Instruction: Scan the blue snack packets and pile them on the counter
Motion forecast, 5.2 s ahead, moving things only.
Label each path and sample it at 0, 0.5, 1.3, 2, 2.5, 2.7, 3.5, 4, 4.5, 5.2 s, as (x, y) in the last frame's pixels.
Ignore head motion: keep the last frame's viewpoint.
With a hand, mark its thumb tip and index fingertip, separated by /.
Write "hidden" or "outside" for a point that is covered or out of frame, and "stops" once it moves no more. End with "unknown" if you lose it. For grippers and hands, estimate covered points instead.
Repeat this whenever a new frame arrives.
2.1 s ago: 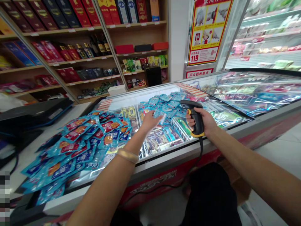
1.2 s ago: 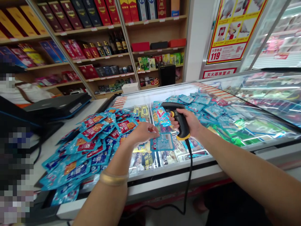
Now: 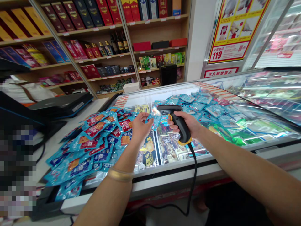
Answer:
black and yellow barcode scanner: (178, 122) (177, 119) (165, 120) (209, 111) (192, 112) (180, 113) (185, 117) (168, 117) (160, 123) (209, 110)
blue snack packet: (155, 117) (132, 107) hidden hidden hidden hidden hidden hidden hidden hidden
blue snack packet: hidden hidden hidden (186, 117) (162, 114) (158, 112) (159, 113) (123, 103) hidden hidden
left hand: (153, 119)/(150, 117) (127, 113)/(132, 106) (137, 120)/(140, 114) (191, 120)/(179, 117) (163, 119)/(160, 117) (159, 117)/(157, 115) (158, 117)/(158, 114) (122, 109)/(126, 102) (119, 120)/(121, 115) (181, 116)/(184, 114)
right hand: (173, 114)/(171, 117) (171, 112)/(169, 115) (161, 114)/(159, 116) (204, 105)/(201, 107) (187, 105)/(185, 107) (176, 106)/(173, 109) (179, 110)/(177, 114) (163, 110)/(161, 113) (155, 116)/(153, 119) (206, 103)/(203, 105)

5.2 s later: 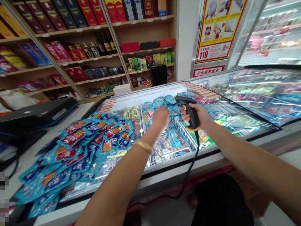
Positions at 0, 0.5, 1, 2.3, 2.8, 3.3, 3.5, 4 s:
black and yellow barcode scanner: (190, 111) (187, 113) (166, 116) (167, 122) (136, 125) (144, 124) (163, 114) (181, 105)
blue snack packet: hidden (150, 118) (138, 123) (140, 118) (92, 124) hidden hidden hidden
left hand: (167, 118)/(169, 116) (151, 117)/(155, 116) (132, 114)/(141, 114) (149, 113)/(149, 116) (105, 126)/(91, 117) (110, 120)/(103, 112) (139, 114)/(134, 106) (164, 97)/(158, 93)
right hand: (186, 105)/(184, 107) (183, 107)/(181, 109) (162, 109)/(159, 112) (161, 116)/(159, 119) (131, 120)/(129, 123) (138, 118)/(136, 121) (158, 108)/(155, 110) (178, 99)/(176, 102)

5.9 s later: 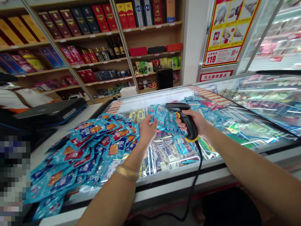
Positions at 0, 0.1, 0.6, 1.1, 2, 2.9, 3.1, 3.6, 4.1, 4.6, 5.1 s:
black and yellow barcode scanner: (186, 119) (186, 119) (186, 118) (155, 126) (177, 124) (185, 128) (179, 133) (180, 134) (156, 134) (146, 140) (181, 127)
blue snack packet: (159, 114) (159, 115) (159, 114) (106, 113) hidden hidden hidden hidden hidden hidden hidden
blue snack packet: hidden hidden hidden hidden hidden (157, 125) (156, 127) (155, 126) (116, 124) (112, 142) hidden
left hand: (159, 119)/(156, 120) (159, 119)/(156, 120) (156, 119)/(156, 119) (104, 117)/(106, 117) (152, 123)/(152, 121) (157, 128)/(152, 129) (155, 128)/(149, 130) (155, 128)/(150, 130) (117, 128)/(117, 128) (119, 145)/(114, 141) (151, 130)/(149, 125)
right hand: (181, 113)/(178, 115) (181, 113)/(178, 115) (181, 112)/(179, 114) (150, 119)/(148, 122) (172, 118)/(170, 121) (181, 122)/(179, 124) (175, 126)/(173, 128) (174, 127)/(173, 129) (152, 127)/(150, 130) (141, 133)/(140, 136) (177, 121)/(175, 123)

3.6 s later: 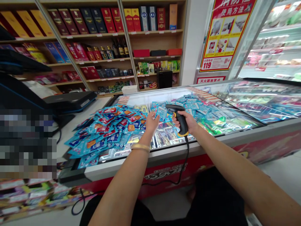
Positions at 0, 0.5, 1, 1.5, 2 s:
black and yellow barcode scanner: (180, 118) (163, 117) (155, 122) (181, 113) (199, 111)
blue snack packet: (161, 114) (132, 109) (128, 123) hidden hidden
left hand: (161, 115)/(156, 116) (132, 112)/(132, 112) (133, 126)/(128, 123) (158, 116)/(157, 112) (183, 115)/(184, 107)
right hand: (176, 112)/(175, 114) (160, 112)/(158, 114) (151, 116)/(151, 119) (178, 109)/(177, 111) (198, 105)/(196, 108)

